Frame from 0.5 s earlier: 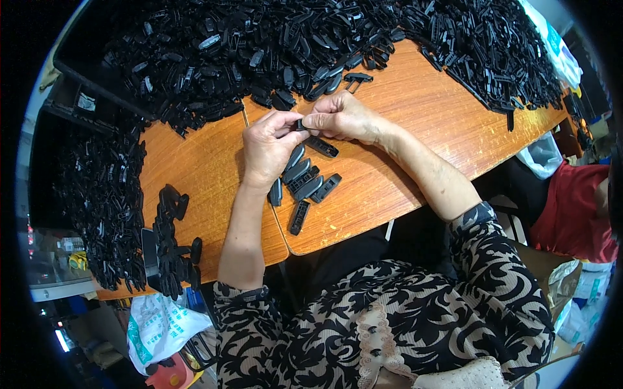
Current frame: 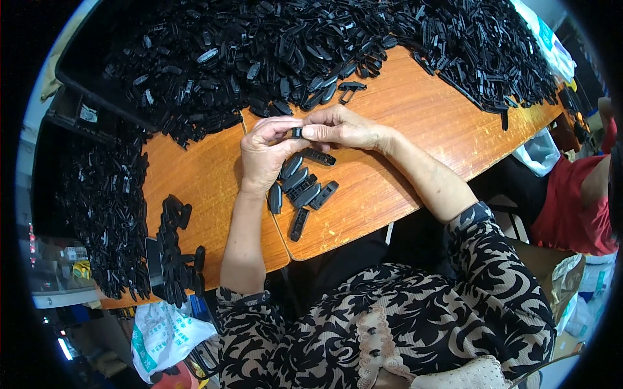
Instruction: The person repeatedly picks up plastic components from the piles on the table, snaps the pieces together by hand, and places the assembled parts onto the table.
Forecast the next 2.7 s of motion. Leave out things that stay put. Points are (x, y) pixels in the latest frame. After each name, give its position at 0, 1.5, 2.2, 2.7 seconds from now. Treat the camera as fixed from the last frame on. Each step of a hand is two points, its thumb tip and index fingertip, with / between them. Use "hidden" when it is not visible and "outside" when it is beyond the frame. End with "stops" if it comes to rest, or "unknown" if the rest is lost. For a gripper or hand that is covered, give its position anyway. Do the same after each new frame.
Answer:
black oval plastic clip: (297, 132) (309, 153) stops
black oval plastic shell: hidden (268, 137) (290, 132) (296, 132)
black plastic clip insert: hidden (315, 132) (319, 108) hidden
left hand: (303, 142)/(296, 122) (272, 141)/(260, 146) (295, 141)/(291, 125) (300, 141)/(299, 125)
right hand: (300, 132)/(303, 142) (323, 129)/(317, 120) (307, 110)/(310, 103) (301, 130)/(314, 141)

